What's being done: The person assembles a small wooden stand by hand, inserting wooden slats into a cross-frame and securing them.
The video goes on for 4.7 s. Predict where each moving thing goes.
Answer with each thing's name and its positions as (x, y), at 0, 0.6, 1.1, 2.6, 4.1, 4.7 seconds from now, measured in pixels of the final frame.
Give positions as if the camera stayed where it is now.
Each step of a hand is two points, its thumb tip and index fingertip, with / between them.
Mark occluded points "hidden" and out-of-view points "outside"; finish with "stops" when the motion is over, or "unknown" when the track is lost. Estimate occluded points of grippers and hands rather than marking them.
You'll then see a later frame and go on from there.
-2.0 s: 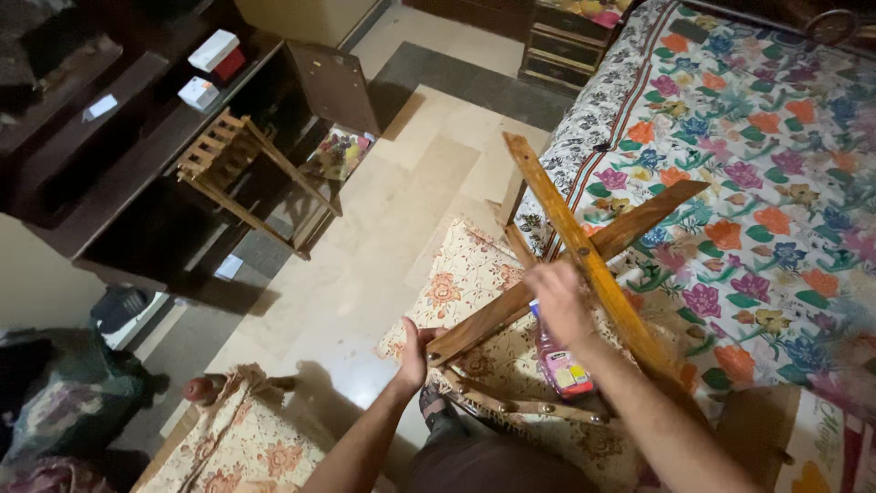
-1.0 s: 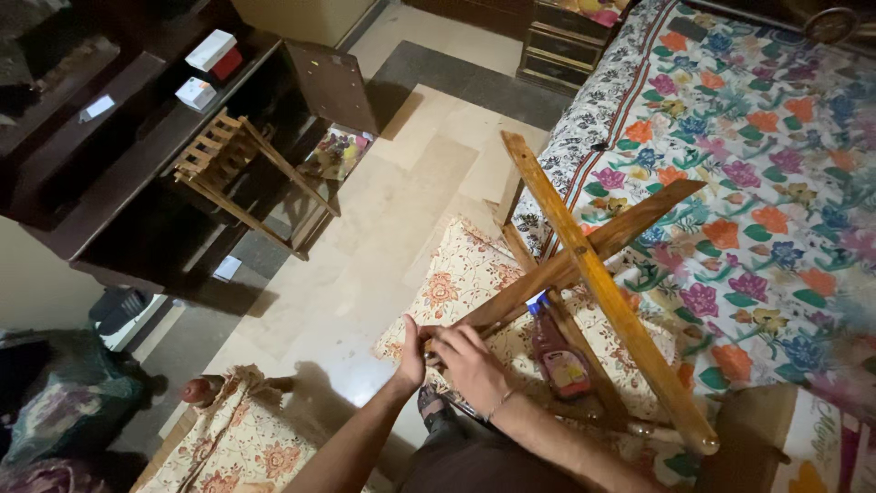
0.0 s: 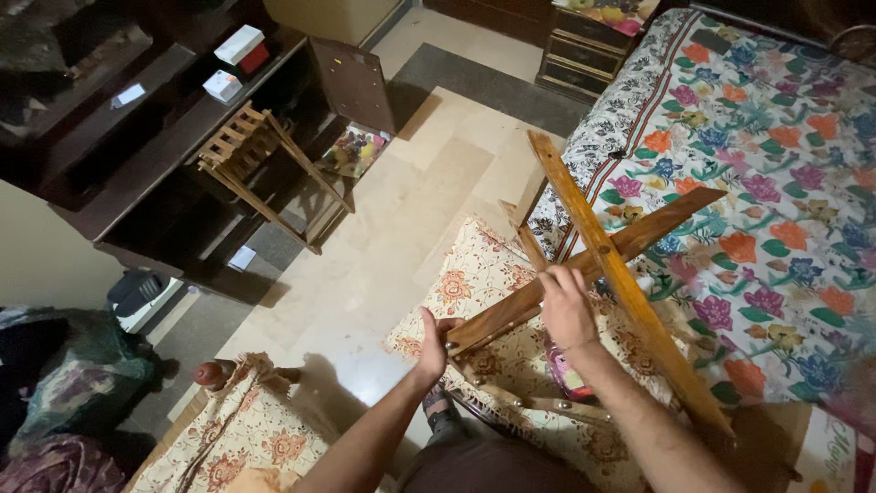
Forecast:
small dark scouring pad: hidden (459, 360) (477, 328) (583, 295) (693, 426) (619, 302)
left hand: (420, 311)/(467, 329) (421, 311)/(478, 331) (417, 309)/(471, 341) (533, 318)/(514, 297) stops
right hand: (549, 290)/(543, 276) (462, 344)/(450, 348) (473, 358)/(469, 359) (600, 303)/(591, 288) (710, 452)/(684, 433) (612, 295)/(597, 276)

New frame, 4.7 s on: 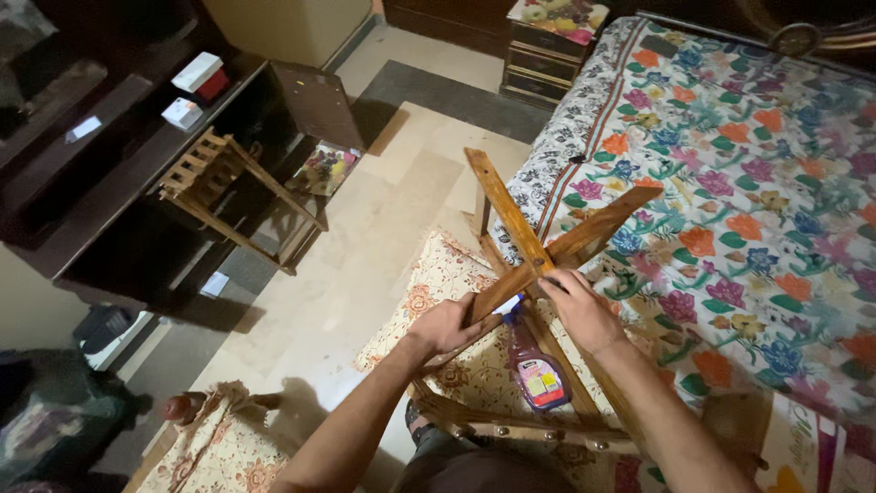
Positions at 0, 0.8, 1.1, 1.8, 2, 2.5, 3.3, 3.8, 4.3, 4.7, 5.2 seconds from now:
small dark scouring pad: (569, 306) (479, 172) (466, 149) (519, 231) (555, 225) (645, 208) (583, 346) (615, 386) (648, 427) (600, 351) (601, 340)
left hand: (480, 327)/(469, 303) (480, 323)/(469, 297) (481, 323)/(470, 301) (474, 321)/(469, 296) (477, 322)/(467, 302) (479, 319)/(471, 303) (482, 319)/(471, 299) stops
right hand: (558, 301)/(542, 283) (485, 180)/(474, 172) (470, 149)/(460, 143) (530, 235)/(508, 235) (563, 244)/(536, 241) (660, 212)/(643, 199) (597, 365)/(580, 342) (558, 286)/(537, 270) (675, 444)/(648, 417) (620, 372)/(595, 356) (641, 462)/(635, 432)

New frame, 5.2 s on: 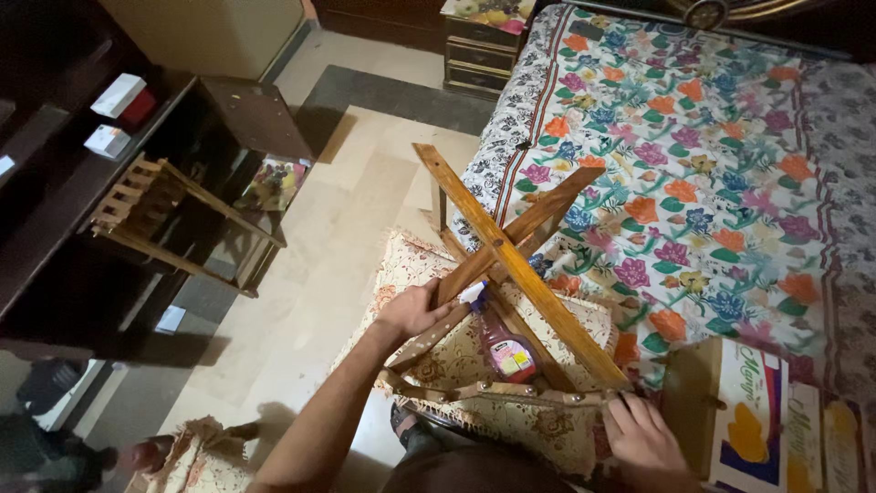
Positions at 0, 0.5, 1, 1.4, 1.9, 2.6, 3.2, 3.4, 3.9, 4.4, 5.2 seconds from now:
small dark scouring pad: (565, 317) (565, 306) (589, 339) (516, 245) hidden hidden hidden (437, 135) (478, 188) (528, 210) (610, 174)
right hand: (614, 426)/(605, 399) (553, 349)/(553, 342) (600, 387)/(593, 386) (501, 282)/(503, 282) (550, 330)/(544, 328) (457, 218)/(459, 219) (425, 146)/(415, 146) (439, 135)/(433, 132) (479, 191)/(478, 181) (542, 207)/(521, 214) (614, 170)/(618, 163)

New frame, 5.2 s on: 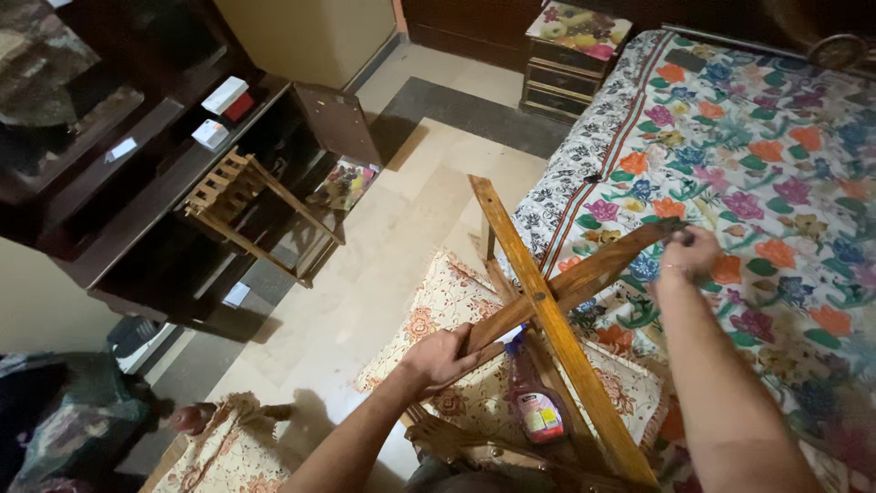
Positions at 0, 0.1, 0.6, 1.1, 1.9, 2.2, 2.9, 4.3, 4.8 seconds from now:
small dark scouring pad: (675, 230) (654, 232) (563, 295) (638, 432) (632, 479) hidden hidden (382, 414) hidden
left hand: (474, 357)/(464, 342) (475, 355)/(464, 341) (476, 350)/(462, 333) (476, 347)/(461, 329) (477, 346)/(463, 327) (479, 347)/(465, 324) (400, 333)/(420, 356) (349, 330)/(405, 341) (328, 346)/(383, 335)
right hand: (681, 226)/(686, 219) (656, 237)/(666, 231) (568, 304)/(568, 291) (655, 444)/(644, 425) outside/(628, 474) (600, 440)/(583, 410) (533, 328)/(530, 312) (384, 424)/(384, 410) (362, 415)/(349, 399)

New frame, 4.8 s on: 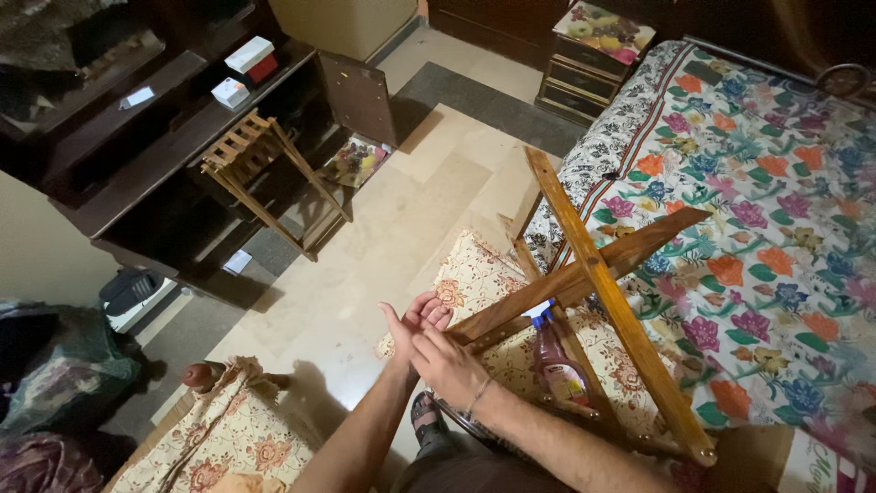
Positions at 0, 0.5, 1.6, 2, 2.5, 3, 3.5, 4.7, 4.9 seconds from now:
small dark scouring pad: hidden hidden hidden hidden hidden hidden hidden (625, 332) (669, 396)
left hand: (377, 301)/(432, 295) (435, 301)/(444, 299) (419, 302)/(455, 312) (428, 307)/(450, 313) (427, 306)/(451, 314) (426, 302)/(452, 311) (428, 301)/(456, 312) (550, 306)/(535, 283) (551, 302)/(533, 281)
right hand: (424, 362)/(411, 347) (509, 295)/(491, 298) (520, 300)/(503, 303) (567, 285)/(557, 284) (481, 326)/(465, 320) (493, 312)/(481, 303) (546, 303)/(539, 284) (637, 328)/(629, 311) (668, 400)/(663, 376)

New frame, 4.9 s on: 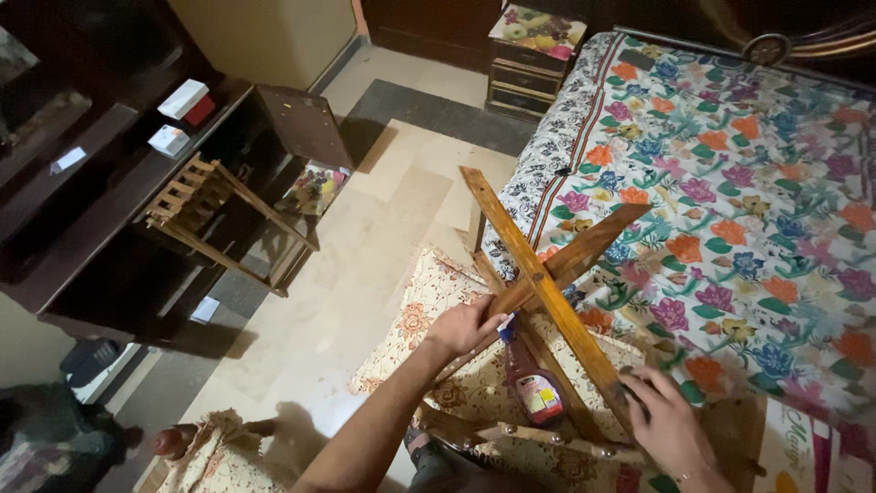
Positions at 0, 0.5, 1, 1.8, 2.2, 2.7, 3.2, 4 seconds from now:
small dark scouring pad: (628, 394) (634, 415) (640, 433) (646, 427) (649, 424) (618, 394) (588, 363) hidden
right hand: (628, 398)/(621, 375) (559, 307)/(545, 288) (651, 440)/(635, 422) (564, 317)/(547, 302) (658, 427)/(648, 410) (560, 318)/(553, 301) (590, 368)/(583, 355) (557, 299)/(537, 284)

